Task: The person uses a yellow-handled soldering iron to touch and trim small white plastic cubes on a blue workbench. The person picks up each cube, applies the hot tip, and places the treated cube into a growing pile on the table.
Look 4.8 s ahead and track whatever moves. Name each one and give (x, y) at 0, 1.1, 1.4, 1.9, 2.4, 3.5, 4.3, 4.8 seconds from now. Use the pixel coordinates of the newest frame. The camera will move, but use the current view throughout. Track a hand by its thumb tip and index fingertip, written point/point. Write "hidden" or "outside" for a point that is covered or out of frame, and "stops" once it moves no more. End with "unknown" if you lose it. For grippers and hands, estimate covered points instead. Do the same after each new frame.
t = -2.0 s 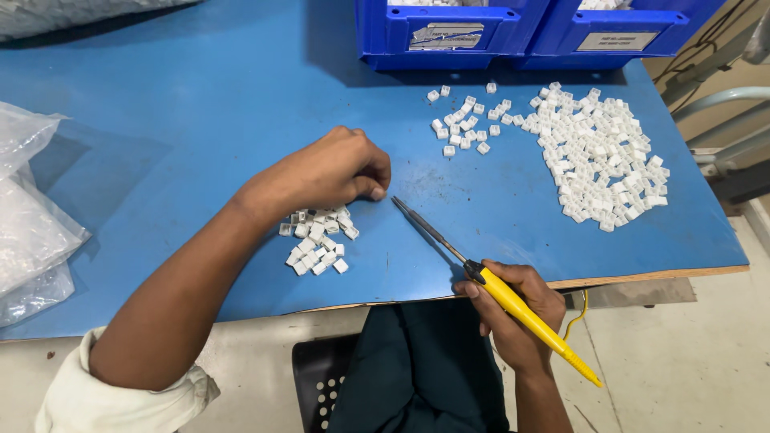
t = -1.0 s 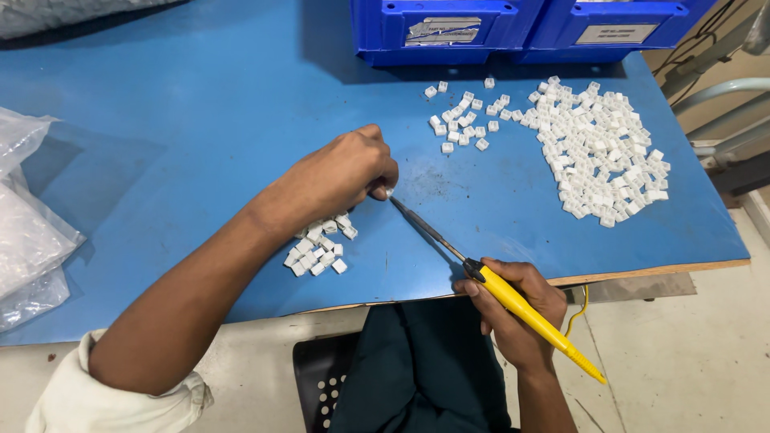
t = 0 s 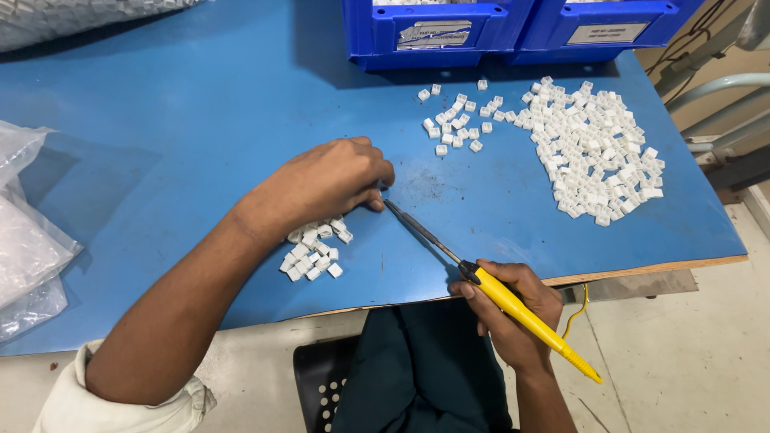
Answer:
left hand: (385, 204)/(384, 189) (375, 190)/(373, 187) (367, 209)/(359, 200) (339, 237)/(341, 225) (375, 209)/(373, 197) (372, 197)/(370, 195) (367, 196)/(374, 198) (362, 191)/(388, 189)

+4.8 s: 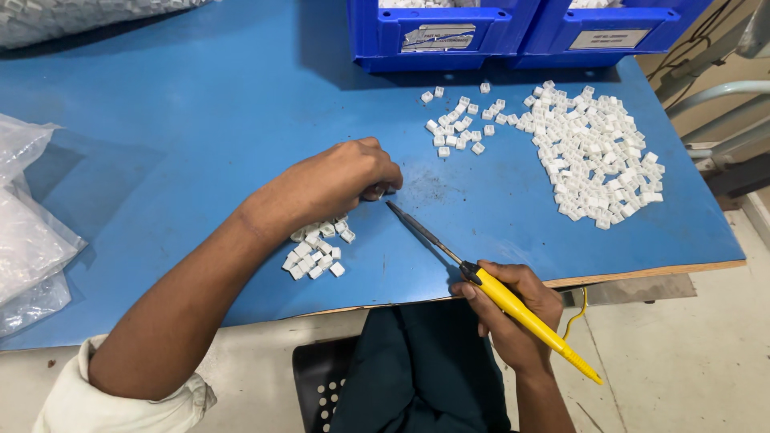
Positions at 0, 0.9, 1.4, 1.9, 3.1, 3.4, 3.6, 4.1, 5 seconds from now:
small white plastic cube: (348, 235) (348, 235) (348, 235) hidden (385, 196) (387, 199) (388, 196) (384, 188) (385, 200)
left hand: (366, 191)/(392, 190) (382, 201)/(378, 200) (375, 191)/(375, 189) (352, 253)/(368, 218) (376, 194)/(375, 197) (372, 197)/(376, 200) (372, 193)/(378, 195) (379, 194)/(402, 183) (368, 200)/(374, 200)

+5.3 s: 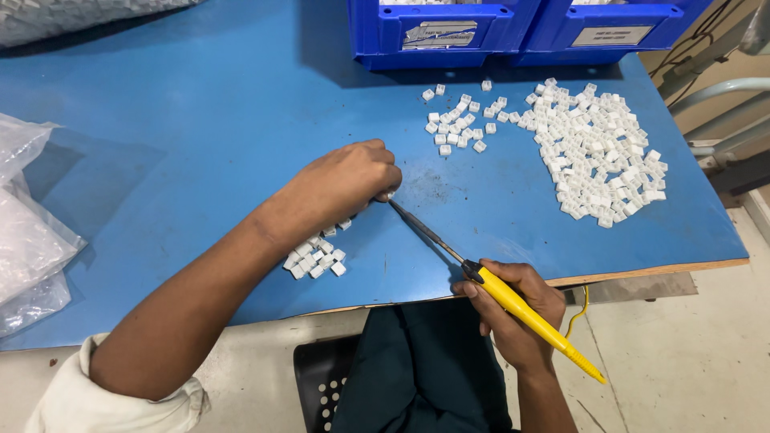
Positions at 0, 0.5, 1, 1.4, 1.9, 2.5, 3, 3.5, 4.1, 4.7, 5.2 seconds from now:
small white plastic cube: (390, 194) (377, 185) hidden hidden hidden hidden hidden hidden hidden hidden hidden
small white plastic cube: (345, 223) (345, 223) (349, 220) (383, 187) (386, 196) (391, 196) (380, 187) (381, 191) (390, 195) (383, 188) hidden
left hand: (372, 194)/(380, 194) (368, 199)/(358, 190) (344, 231)/(341, 217) (383, 195)/(378, 186) (386, 197)/(375, 194) (377, 194)/(381, 195) (369, 190)/(403, 178) (379, 204)/(385, 183) (377, 196)/(376, 196) (373, 189)/(372, 176) (340, 214)/(334, 196)

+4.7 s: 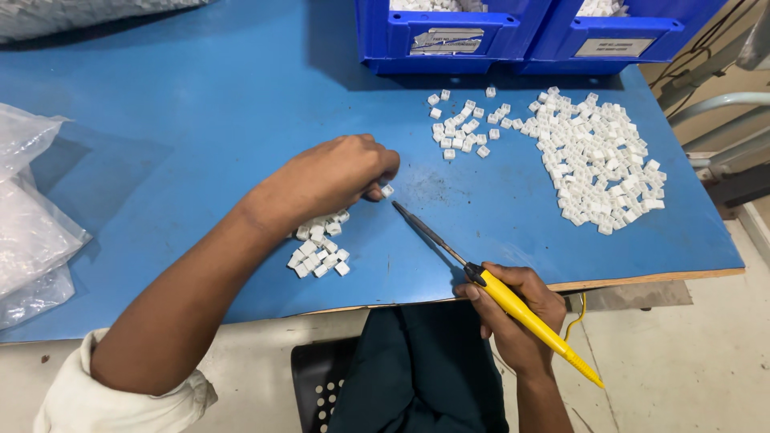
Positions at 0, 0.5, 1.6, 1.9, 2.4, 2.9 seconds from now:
left hand: (376, 190)/(375, 178) (343, 214)/(337, 196) (385, 193)/(378, 185) (379, 195)/(387, 184) (379, 192)/(376, 192) (378, 197)/(381, 199)

